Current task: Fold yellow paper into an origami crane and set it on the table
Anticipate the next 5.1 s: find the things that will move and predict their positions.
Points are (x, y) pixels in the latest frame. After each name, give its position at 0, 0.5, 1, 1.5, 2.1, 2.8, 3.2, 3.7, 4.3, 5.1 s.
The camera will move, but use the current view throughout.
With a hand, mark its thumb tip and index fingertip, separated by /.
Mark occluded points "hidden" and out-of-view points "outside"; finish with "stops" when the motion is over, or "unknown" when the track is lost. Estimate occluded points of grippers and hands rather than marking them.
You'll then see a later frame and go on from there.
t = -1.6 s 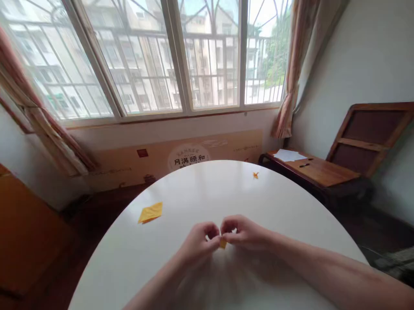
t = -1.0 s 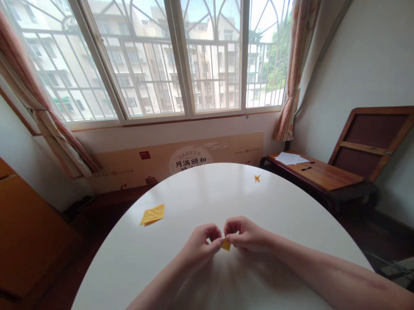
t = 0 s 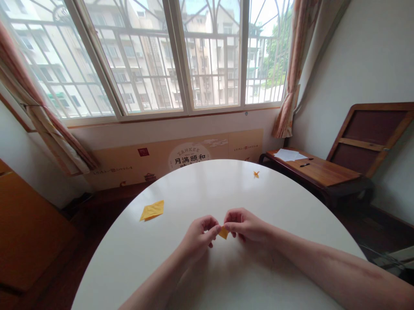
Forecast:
partly folded yellow origami paper: (223, 232) (223, 226) stops
left hand: (223, 226)/(219, 233) (220, 227)/(221, 227) (219, 222)/(220, 227) (218, 222)/(218, 225) (211, 228)/(219, 230) (217, 226)/(224, 228) (219, 227)/(223, 230) (220, 228)/(223, 230) (220, 229)/(224, 232) (217, 232)/(222, 232)

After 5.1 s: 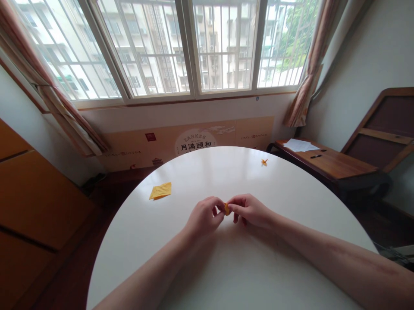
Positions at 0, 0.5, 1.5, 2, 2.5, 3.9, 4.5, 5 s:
left hand: (221, 213)/(226, 214) (223, 210)/(224, 211) (222, 209)/(223, 202) (224, 206)/(222, 206) (223, 207)/(223, 209) (228, 208)/(228, 202) (229, 205)/(226, 205) (225, 203)/(224, 208)

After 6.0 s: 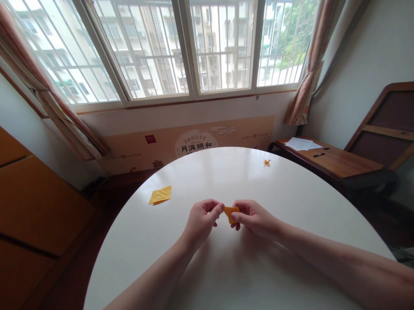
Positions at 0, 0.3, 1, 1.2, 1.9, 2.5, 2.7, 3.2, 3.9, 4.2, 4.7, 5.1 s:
left hand: (225, 205)/(225, 212) (222, 204)/(221, 212) (226, 211)/(230, 209) (227, 210)/(230, 208) (228, 211)/(230, 211) (229, 210)/(230, 212) (228, 212)/(231, 217) (215, 205)/(217, 207) (227, 212)/(226, 216) (226, 211)/(225, 215) (228, 215)/(228, 216) (227, 216)/(227, 219)
right hand: (231, 216)/(232, 220) (234, 211)/(237, 216) (234, 211)/(237, 216) (233, 210)/(238, 217) (233, 210)/(233, 208) (233, 213)/(232, 210) (235, 215)/(231, 213) (234, 210)/(234, 207) (232, 214)/(231, 208) (231, 209)/(231, 207) (228, 216)/(230, 221) (229, 215)/(230, 221)

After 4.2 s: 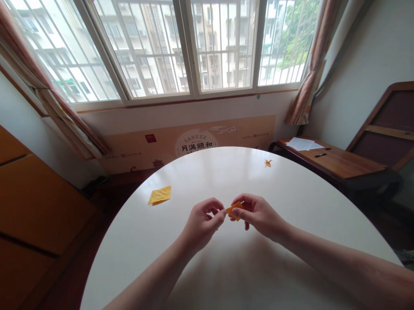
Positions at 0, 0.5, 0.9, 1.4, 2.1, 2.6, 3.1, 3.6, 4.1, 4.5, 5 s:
partly folded yellow origami paper: (234, 211) (233, 216) (232, 218) (233, 217) (233, 215) (230, 211) (231, 211) (238, 198) (232, 212) (233, 217) (233, 218)
left hand: (226, 212)/(225, 216) (229, 216)/(228, 218) (227, 217)/(227, 221) (223, 219)/(227, 220) (235, 222)/(232, 226) (229, 224)/(231, 223) (227, 223)/(227, 222) (223, 215)/(222, 215) (232, 216)/(228, 221) (233, 215)/(232, 221) (232, 212)/(227, 221)
right hand: (232, 211)/(231, 208) (228, 218)/(230, 222) (229, 216)/(230, 222) (232, 215)/(231, 219) (233, 213)/(234, 218) (234, 219)/(229, 221) (236, 219)/(231, 221) (242, 207)/(237, 207) (237, 219)/(234, 220) (232, 213)/(234, 219) (230, 211)/(232, 216)

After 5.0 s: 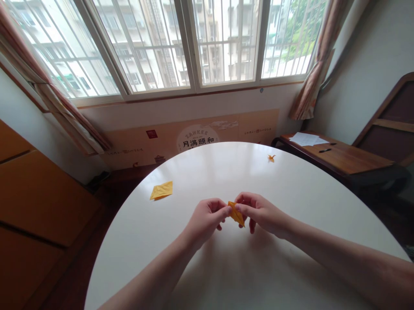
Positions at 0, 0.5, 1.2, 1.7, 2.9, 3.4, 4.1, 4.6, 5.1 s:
partly folded yellow origami paper: (236, 214) (236, 213) (250, 228) (250, 219) stops
left hand: (235, 208)/(229, 217) (228, 204)/(227, 210) (241, 248)/(251, 251) (244, 248)/(258, 247) (239, 250)/(254, 237) (244, 243)/(254, 240) (244, 239)/(256, 235) (246, 238)/(256, 236) (245, 241)/(254, 239)
right hand: (233, 207)/(235, 211) (235, 212)/(232, 209) (253, 226)/(251, 229) (255, 223)/(252, 227) (252, 221)/(255, 228) stops

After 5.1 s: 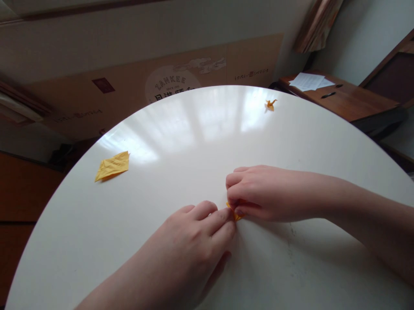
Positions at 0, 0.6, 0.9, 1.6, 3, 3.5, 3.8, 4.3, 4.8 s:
partly folded yellow origami paper: (234, 212) (234, 211) (233, 212) (234, 205) (237, 209) (237, 227) (235, 232) (228, 220) (214, 200)
left hand: (227, 247)/(240, 239) (228, 248)/(242, 232) (224, 247)/(239, 242) (226, 251)/(239, 235) (234, 277)/(244, 233) (219, 241)/(225, 237) (200, 204)/(201, 207) (199, 202)/(202, 200) (196, 198)/(203, 195)
right hand: (240, 208)/(247, 217) (239, 208)/(248, 217) (240, 209)/(244, 218) (236, 211)/(239, 205) (245, 200)/(247, 199) (240, 193)/(237, 192) (245, 234)/(231, 215) (240, 219)/(236, 214) (218, 206)/(227, 188)

